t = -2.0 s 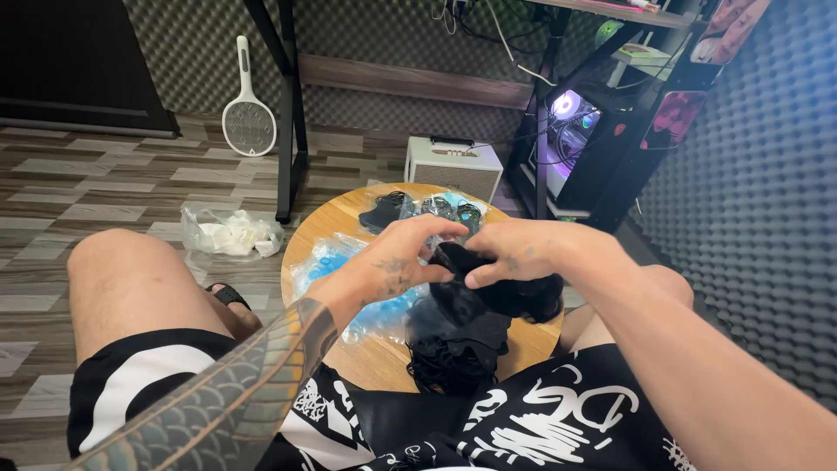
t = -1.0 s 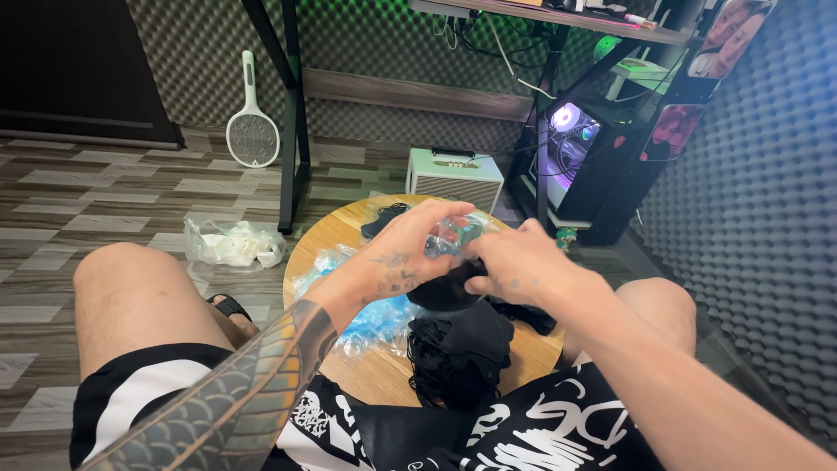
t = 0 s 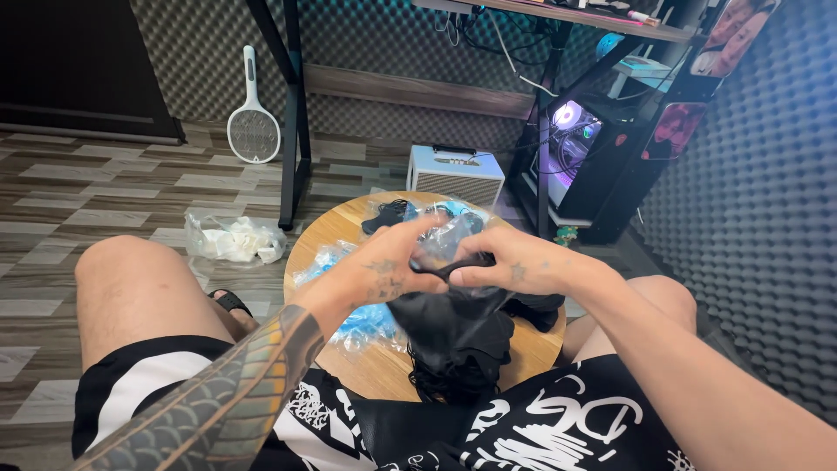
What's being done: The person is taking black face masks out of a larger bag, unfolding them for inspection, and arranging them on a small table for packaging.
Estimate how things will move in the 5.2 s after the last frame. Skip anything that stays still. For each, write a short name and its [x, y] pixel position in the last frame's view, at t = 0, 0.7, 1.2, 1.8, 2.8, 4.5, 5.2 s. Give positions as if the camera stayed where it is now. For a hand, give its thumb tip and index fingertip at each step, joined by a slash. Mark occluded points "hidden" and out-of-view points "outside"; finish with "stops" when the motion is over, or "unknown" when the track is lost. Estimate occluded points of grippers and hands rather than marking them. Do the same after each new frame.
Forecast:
clear plastic mask bag: [445, 298] [448, 304] [447, 268] [507, 256] hidden hidden hidden
stack of black face masks: [447, 311] [449, 314] [451, 275] [507, 258] hidden hidden hidden
left hand: [442, 293]/[443, 219] [439, 285]/[439, 247] [433, 264]/[427, 248] [429, 272]/[418, 267] [373, 297]/[376, 299] [377, 308]/[379, 307] [386, 336]/[393, 332]
right hand: [454, 275]/[455, 276] [508, 259]/[504, 255] [556, 271]/[519, 275] [544, 251]/[539, 257] [820, 265]/[813, 267] [785, 282]/[774, 275] [468, 324]/[490, 301]

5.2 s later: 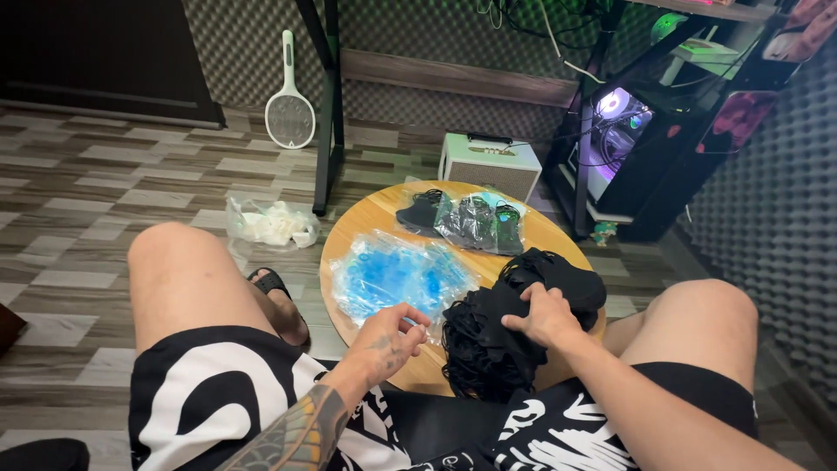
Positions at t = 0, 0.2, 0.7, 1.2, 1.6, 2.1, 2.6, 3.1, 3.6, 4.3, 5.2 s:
black face mask: [510, 321] [510, 320] [497, 328] [449, 306] [434, 312] [436, 304] [435, 306] [431, 297] hidden hidden hidden
black face mask: hidden hidden hidden [505, 313] [505, 313] [508, 314] [520, 301] [490, 316] [452, 306] [460, 309] [428, 298]
left hand: [421, 328]/[427, 326] [434, 310]/[438, 308] [500, 302]/[495, 275] [439, 287]/[445, 277] [416, 300]/[419, 286] [416, 291]/[419, 278] [421, 292]/[422, 283] [410, 282]/[417, 279] [423, 266]/[430, 282] [444, 289]/[449, 279] [421, 285]/[425, 291]
right hand: [502, 322]/[526, 299] [504, 323]/[528, 297] [505, 296]/[495, 287] [506, 331]/[522, 309] [514, 330]/[537, 303] [515, 329]/[536, 310] [522, 319]/[543, 301] [515, 294]/[512, 284] [466, 286]/[470, 277] [483, 287]/[479, 285] [520, 334]/[537, 311]

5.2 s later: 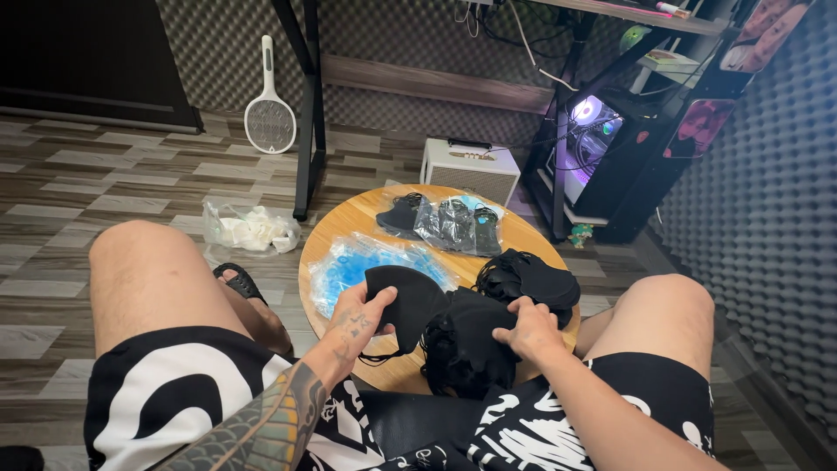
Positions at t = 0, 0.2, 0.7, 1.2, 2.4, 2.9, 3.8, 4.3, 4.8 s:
black face mask: [480, 324] [484, 325] [499, 300] [434, 308] [432, 305] [417, 297] [412, 296] hidden hidden
black face mask: hidden hidden hidden hidden hidden [478, 328] [500, 279] [444, 298] [435, 299]
left hand: [398, 286]/[402, 293] [397, 286]/[402, 291] [393, 286]/[400, 290] [418, 286]/[420, 297] [428, 300]/[429, 312] [412, 296]/[417, 305] [411, 294]/[415, 302] [420, 293]/[426, 299] [424, 298]/[428, 306]
right hand: [498, 334]/[514, 311] [504, 324]/[515, 313] [530, 288]/[528, 283] [460, 289]/[459, 285] [467, 289]/[466, 290] [494, 333]/[513, 316] [534, 273]/[537, 268] [475, 273]/[474, 268] [467, 285]/[468, 286]

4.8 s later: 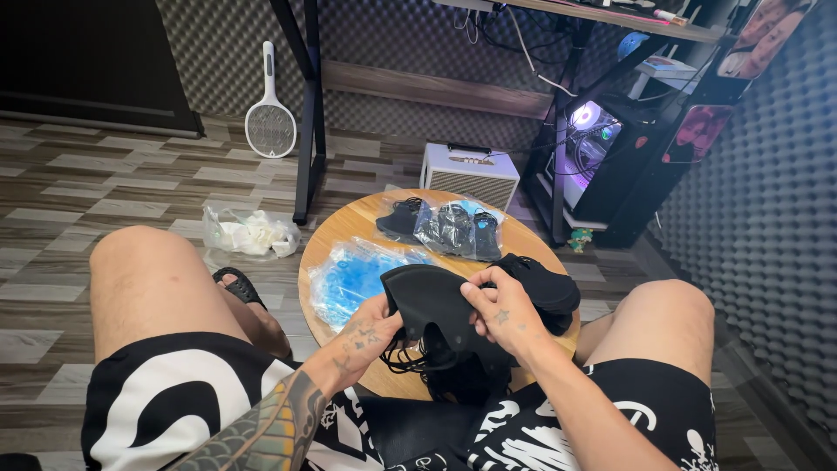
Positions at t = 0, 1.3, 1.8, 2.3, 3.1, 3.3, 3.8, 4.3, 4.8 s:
black face mask: [434, 302] [436, 306] [435, 307] [432, 306] [409, 296] [410, 296] [409, 295] [400, 287] hidden
black face mask: hidden hidden hidden hidden [473, 327] [473, 327] [485, 306] [462, 269] [429, 301]
left hand: [424, 302]/[427, 310] [410, 270]/[416, 272] [399, 270]/[405, 261] [430, 300]/[432, 306] [401, 294]/[404, 302] [401, 295]/[405, 303] [400, 294]/[404, 303] [405, 290]/[408, 301] [422, 305]/[424, 311]
right hand: [467, 289]/[467, 290] [466, 297]/[462, 303] [466, 302]/[459, 308] [461, 296]/[456, 299] [492, 337]/[514, 317] [504, 321]/[513, 318] [519, 299]/[521, 294] [499, 263]/[494, 261] [463, 295]/[469, 284]

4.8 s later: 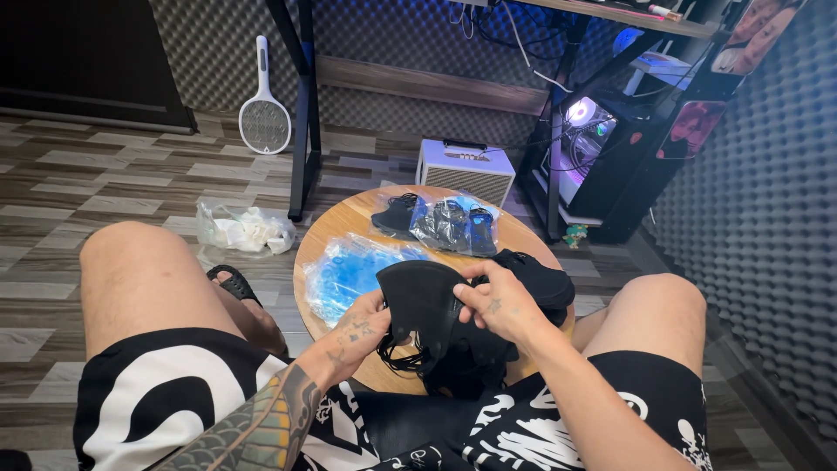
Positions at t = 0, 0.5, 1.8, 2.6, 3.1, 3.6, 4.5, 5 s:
black face mask: [425, 297] [428, 300] [409, 290] [405, 290] hidden hidden hidden hidden
black face mask: hidden hidden [470, 322] [480, 296] [416, 298] stops
left hand: [418, 301]/[420, 307] [420, 283]/[425, 306] [408, 292]/[409, 300] [404, 292]/[405, 299] [410, 294]/[411, 303] [421, 292]/[422, 303] [413, 283]/[418, 284] [382, 253]/[394, 247]
right hand: [459, 291]/[465, 280] [466, 290]/[467, 283] [481, 335]/[501, 318] [514, 290]/[518, 288] [452, 277]/[450, 279] [458, 285]/[461, 279] [460, 281]/[455, 295] [455, 288]/[450, 307]

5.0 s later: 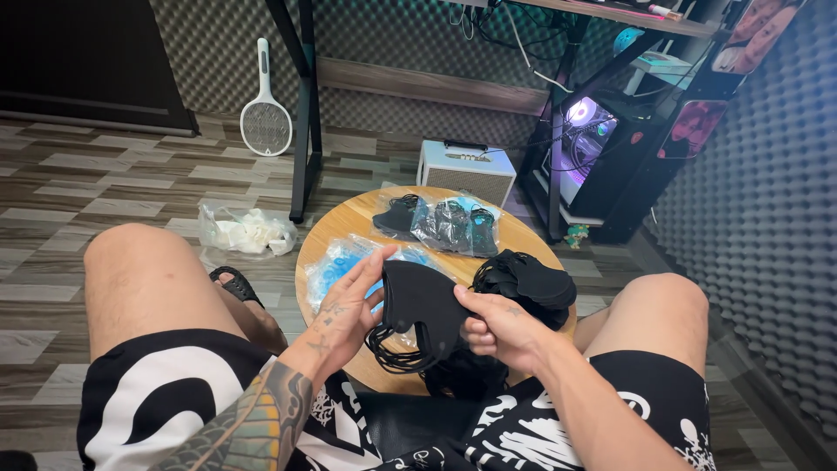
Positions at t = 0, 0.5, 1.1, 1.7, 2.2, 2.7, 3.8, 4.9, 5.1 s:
black face mask: [424, 301] [426, 303] [406, 294] [404, 294] [403, 293] [402, 292] hidden hidden hidden
black face mask: hidden hidden [475, 320] [475, 320] [482, 311] [489, 306] [424, 295] [432, 301] [429, 300]
left hand: [384, 254]/[395, 248] [387, 257]/[399, 255] [402, 300]/[409, 301] [408, 297]/[403, 300] [408, 297]/[404, 300] [408, 295]/[403, 299] [429, 295]/[428, 303] [405, 274]/[425, 283] [388, 257]/[398, 254]
right hand: [457, 289]/[451, 308] [456, 287]/[448, 301] [481, 301]/[488, 304] [490, 332]/[518, 310] [512, 305]/[512, 305] [524, 299]/[521, 295] [459, 282]/[463, 275] [458, 276]/[467, 301] [460, 284]/[452, 292]

